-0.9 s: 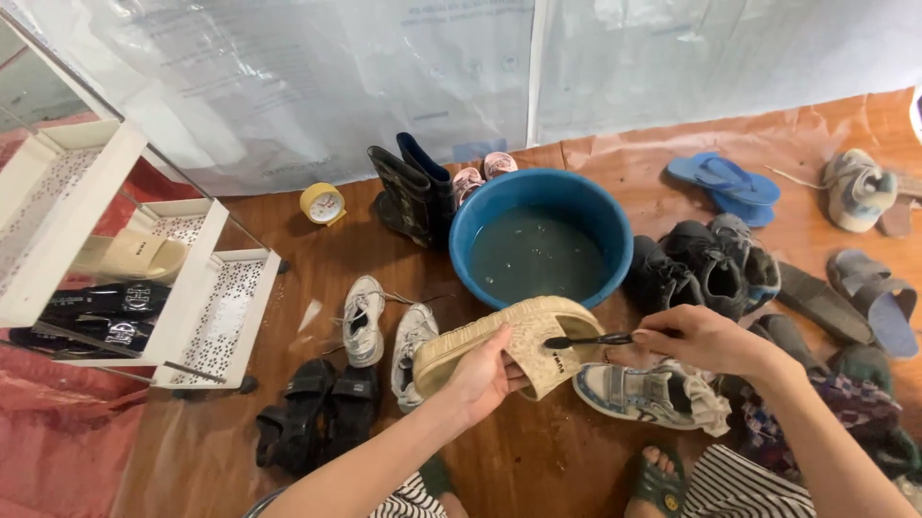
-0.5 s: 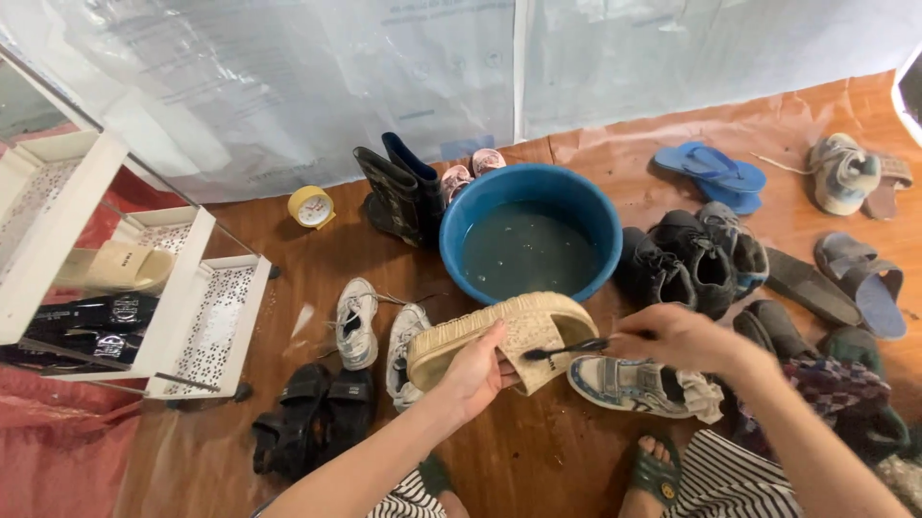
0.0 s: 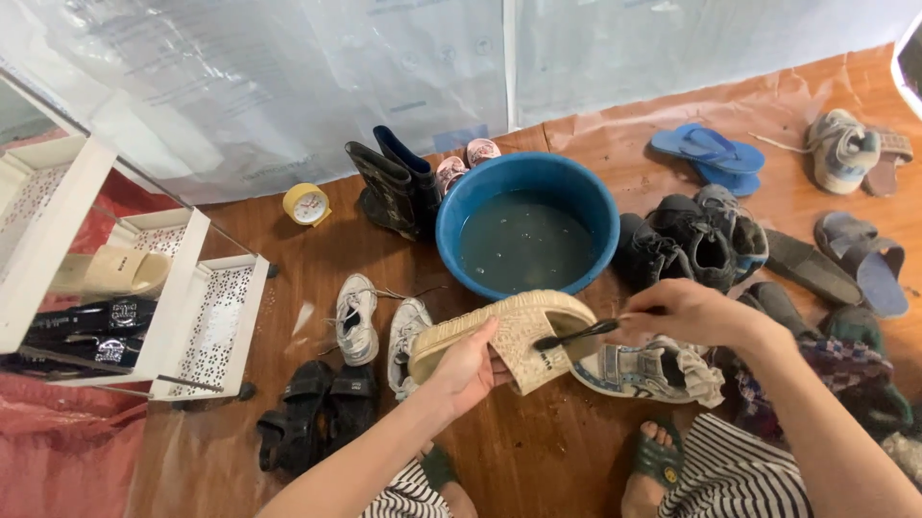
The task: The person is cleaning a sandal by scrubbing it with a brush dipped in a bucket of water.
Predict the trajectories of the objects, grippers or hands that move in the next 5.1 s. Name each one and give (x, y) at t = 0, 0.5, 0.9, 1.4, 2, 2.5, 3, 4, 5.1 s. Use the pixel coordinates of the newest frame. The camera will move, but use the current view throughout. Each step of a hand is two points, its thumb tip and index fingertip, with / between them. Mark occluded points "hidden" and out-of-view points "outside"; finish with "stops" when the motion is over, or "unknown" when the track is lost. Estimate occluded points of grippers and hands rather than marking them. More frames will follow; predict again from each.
beige slide sandal: (504, 334) (500, 339) (490, 330) (489, 317) (466, 310) (465, 296) (469, 296) (436, 284) (439, 283)
black toothbrush: (594, 331) (566, 358) (607, 289) (551, 325) (558, 275) (541, 297) (589, 238) (518, 302) (515, 304)
left hand: (491, 308)/(519, 327) (494, 322)/(515, 328) (484, 313)/(506, 317) (484, 301)/(502, 293) (468, 292)/(486, 285) (458, 289)/(480, 280) (456, 285)/(476, 278) (475, 300)/(488, 302) (480, 300)/(497, 301)
right hand: (624, 327)/(616, 331) (608, 341)/(603, 337) (652, 299)/(649, 303) (585, 324)/(593, 328) (591, 292)/(587, 284) (578, 298)/(577, 290) (618, 260)/(615, 267) (554, 310)/(553, 318) (547, 307)/(550, 309)

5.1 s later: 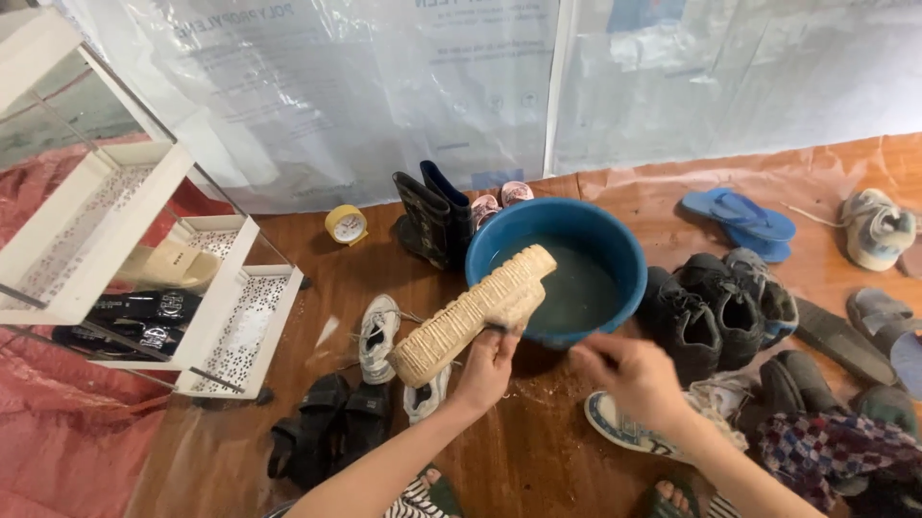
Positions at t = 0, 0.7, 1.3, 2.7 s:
beige slide sandal: (474, 312) (489, 332) (505, 341) (504, 348)
black toothbrush: (547, 341) (605, 329) (603, 351) (625, 348)
left hand: (512, 334)/(527, 337) (521, 360)/(537, 365) (535, 375)/(547, 383) (538, 380)/(546, 376)
right hand: (579, 346)/(581, 349) (635, 344)/(628, 341) (635, 356)/(635, 368) (659, 352)/(658, 364)

